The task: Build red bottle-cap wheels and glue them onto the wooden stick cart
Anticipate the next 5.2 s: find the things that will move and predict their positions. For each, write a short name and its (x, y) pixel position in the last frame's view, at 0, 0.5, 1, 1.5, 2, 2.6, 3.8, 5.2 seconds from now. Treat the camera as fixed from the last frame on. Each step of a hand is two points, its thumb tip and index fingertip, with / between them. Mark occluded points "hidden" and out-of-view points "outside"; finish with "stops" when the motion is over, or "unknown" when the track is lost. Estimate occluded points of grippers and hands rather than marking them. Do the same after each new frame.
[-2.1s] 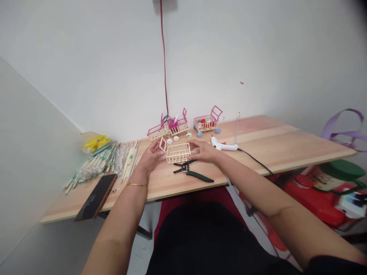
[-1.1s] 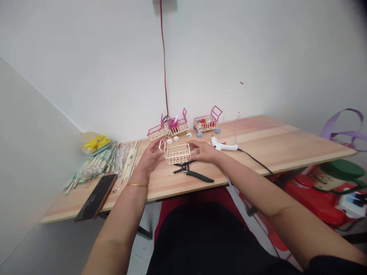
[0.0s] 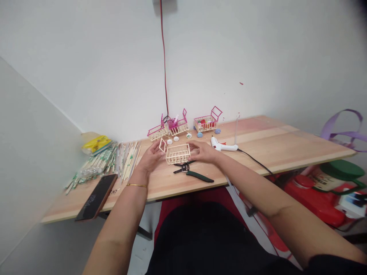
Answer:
unpainted wooden stick cart: (178, 154) (180, 146) (180, 153) (179, 147) (178, 146) (182, 147) (181, 149) (182, 151)
left hand: (165, 154)/(163, 140) (163, 147)/(162, 144) (169, 155)/(169, 143) (172, 154)/(172, 148) (177, 155)/(176, 149) (176, 155)/(176, 148) (175, 151)/(176, 148) (178, 151)/(179, 150)
right hand: (189, 160)/(186, 144) (188, 154)/(190, 137) (190, 151)/(186, 140) (190, 143)/(188, 140) (189, 147)/(189, 145) (191, 146)/(190, 146) (190, 146)/(189, 142) (189, 143)/(189, 144)

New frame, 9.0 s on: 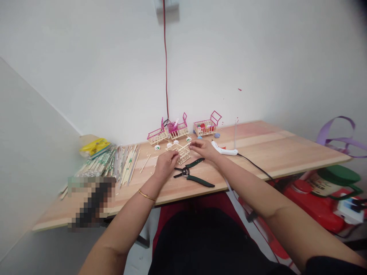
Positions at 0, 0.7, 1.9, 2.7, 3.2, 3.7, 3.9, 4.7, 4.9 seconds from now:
unpainted wooden stick cart: (182, 154) (182, 154) (182, 154) (179, 153) (179, 154) (180, 152) (181, 154) (176, 150) (176, 150)
left hand: (178, 155)/(179, 154) (178, 155)/(179, 155) (178, 155)/(179, 154) (166, 151)/(166, 147) (167, 155)/(165, 148) (170, 157)/(166, 147) (174, 163)/(169, 145) (178, 161)/(168, 148) (177, 159)/(167, 148)
right hand: (190, 147)/(189, 147) (189, 147)/(188, 146) (190, 147)/(189, 147) (190, 152)/(189, 148) (192, 155)/(191, 155) (194, 149)/(193, 151) (194, 150)/(192, 152) (193, 145)/(191, 144) (193, 146)/(191, 145)

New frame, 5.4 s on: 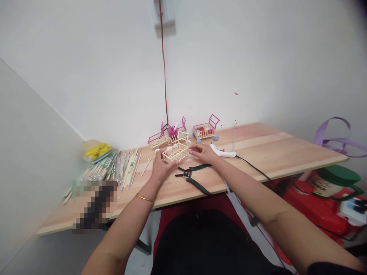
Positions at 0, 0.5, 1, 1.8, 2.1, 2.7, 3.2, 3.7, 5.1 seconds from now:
unpainted wooden stick cart: (176, 153) (176, 152) (178, 152) (179, 151) (181, 153) (181, 148) (182, 148) (181, 152) (180, 156)
left hand: (177, 162)/(167, 151) (177, 162)/(168, 151) (180, 163)/(170, 150) (177, 161)/(165, 145) (178, 162)/(168, 146) (179, 163)/(180, 160) (161, 150)/(159, 158) (150, 149)/(150, 156) (174, 146)/(171, 150)
right hand: (190, 152)/(189, 150) (190, 154)/(190, 154) (190, 154)/(191, 156) (190, 158)/(187, 145) (190, 160)/(185, 145) (190, 155)/(188, 140) (191, 156)/(189, 140) (190, 159)/(187, 143) (188, 164)/(185, 147)

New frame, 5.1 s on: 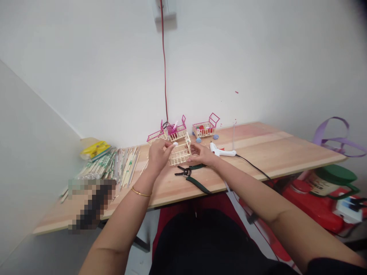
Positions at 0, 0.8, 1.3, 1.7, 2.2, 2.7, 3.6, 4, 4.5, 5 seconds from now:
unpainted wooden stick cart: (179, 154) (178, 150) (182, 147) (184, 146) (182, 150) (180, 155) stops
left hand: (174, 145)/(171, 149) (194, 160)/(196, 162) (153, 146)/(152, 156) unknown
right hand: (188, 162)/(185, 145) (188, 157)/(186, 142) (189, 158)/(189, 137) (190, 156)/(191, 137) (190, 158)/(190, 142) (189, 163)/(189, 149) (189, 163)/(189, 151) (189, 162)/(187, 147) (189, 161)/(187, 143) (189, 159)/(187, 143)

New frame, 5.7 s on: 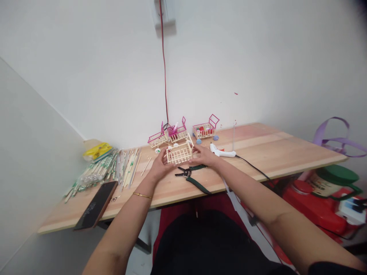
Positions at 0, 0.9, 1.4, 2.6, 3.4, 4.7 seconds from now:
left hand: (177, 164)/(170, 148) (176, 162)/(170, 148) (174, 160)/(168, 148) (170, 152)/(169, 147) (181, 145)/(181, 149) (153, 148)/(153, 153)
right hand: (189, 162)/(188, 146) (189, 160)/(188, 144) (196, 145)/(197, 145) (190, 161)/(185, 148) (191, 162)/(185, 148) (192, 155)/(189, 143)

